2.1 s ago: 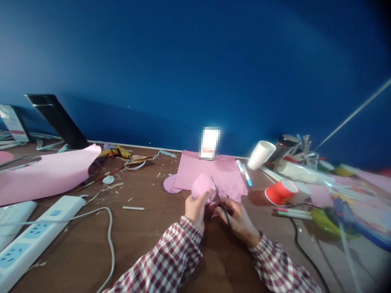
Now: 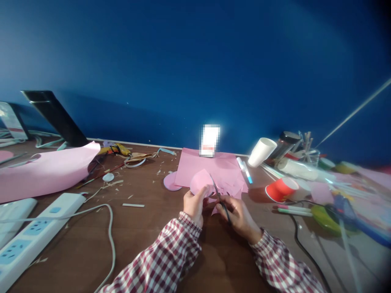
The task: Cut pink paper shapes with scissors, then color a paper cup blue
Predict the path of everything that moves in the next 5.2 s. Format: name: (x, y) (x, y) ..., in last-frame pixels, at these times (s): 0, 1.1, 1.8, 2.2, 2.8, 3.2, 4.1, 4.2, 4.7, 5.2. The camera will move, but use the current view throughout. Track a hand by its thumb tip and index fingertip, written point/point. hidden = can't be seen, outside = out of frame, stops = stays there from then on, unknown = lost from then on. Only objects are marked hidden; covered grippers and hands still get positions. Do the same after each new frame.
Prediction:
black-handled scissors: (221, 201) (235, 188) (222, 194) (219, 197) stops
small pink paper cutout: (202, 182) (216, 190) (203, 182) stops
left hand: (210, 184)/(206, 186) (226, 197)/(223, 196) (211, 184)/(208, 184) (213, 186)/(210, 186) stops
right hand: (217, 206)/(215, 206) (226, 193)/(228, 185) (217, 200)/(215, 193) (216, 203)/(211, 196) (216, 203)/(211, 200) stops

